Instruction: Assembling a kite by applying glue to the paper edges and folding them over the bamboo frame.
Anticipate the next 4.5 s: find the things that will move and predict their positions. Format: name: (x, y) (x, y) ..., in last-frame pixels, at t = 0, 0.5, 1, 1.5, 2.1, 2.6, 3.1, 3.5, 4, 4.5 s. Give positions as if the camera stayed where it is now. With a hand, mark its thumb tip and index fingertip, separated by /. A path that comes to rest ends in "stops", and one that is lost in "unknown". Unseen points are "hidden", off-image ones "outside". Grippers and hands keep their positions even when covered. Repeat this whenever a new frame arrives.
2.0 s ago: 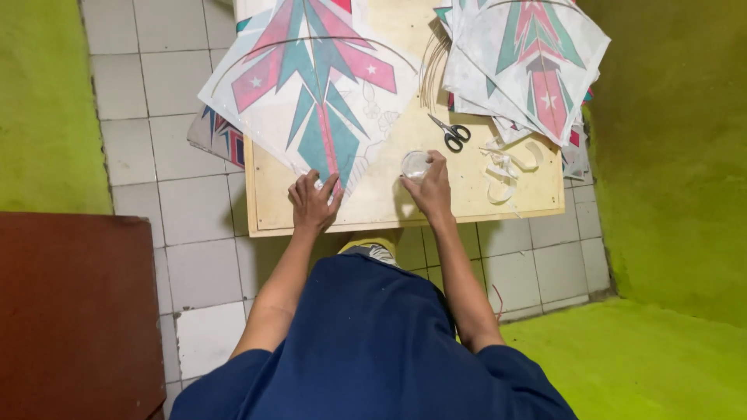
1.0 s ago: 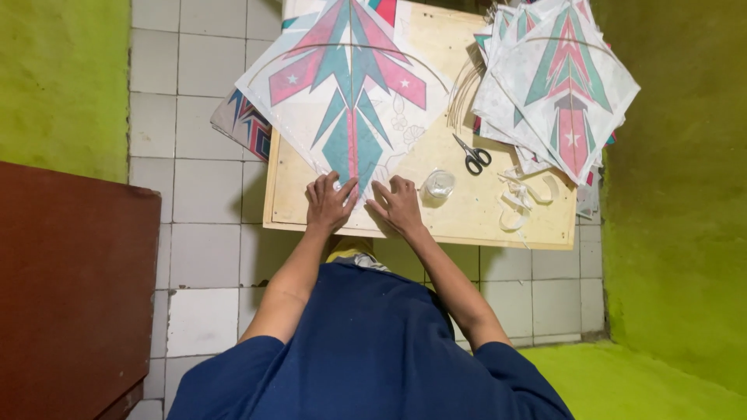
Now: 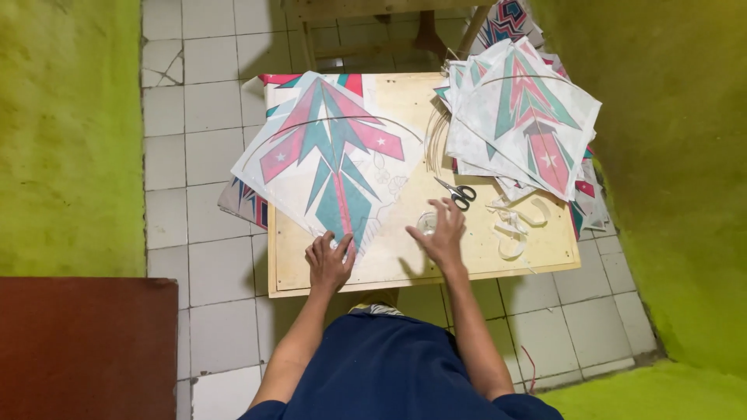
right hand: (408, 229)/(429, 202) (426, 236)/(432, 226) (425, 236)/(433, 230) (424, 234)/(436, 223) (369, 245)/(375, 224) (366, 248)/(370, 232) (366, 253)/(369, 237) (366, 252)/(368, 233) (369, 251)/(370, 235) (371, 256)/(368, 244)

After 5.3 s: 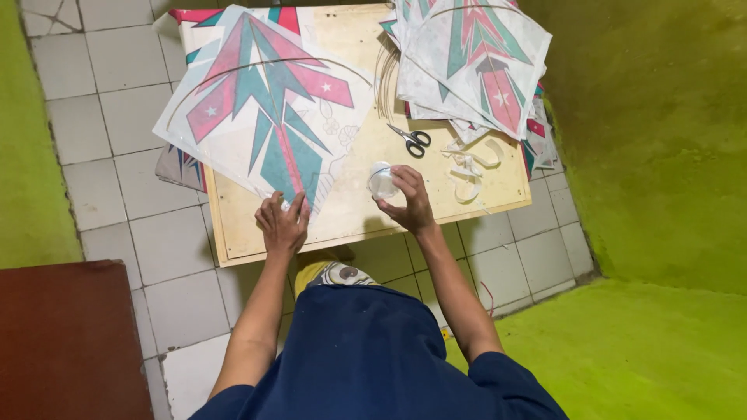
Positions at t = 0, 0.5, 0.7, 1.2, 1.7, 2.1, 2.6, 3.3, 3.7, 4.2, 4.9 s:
right hand: (376, 194)/(392, 178) (378, 185)/(388, 181) (381, 183)/(390, 180) (383, 183)/(390, 178) (382, 188)/(392, 180) (383, 190)/(399, 160) (337, 201)/(344, 181) (325, 202)/(333, 177) (323, 205)/(325, 187) stops

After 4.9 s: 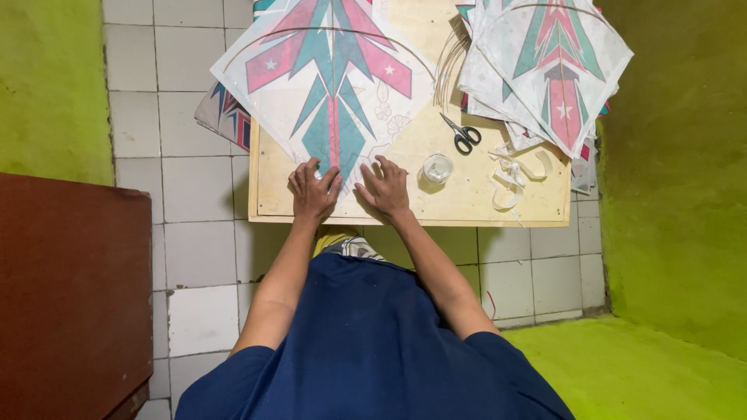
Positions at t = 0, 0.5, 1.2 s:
right hand: (356, 182)/(361, 166) (374, 190)/(372, 177) (429, 181)/(438, 171)

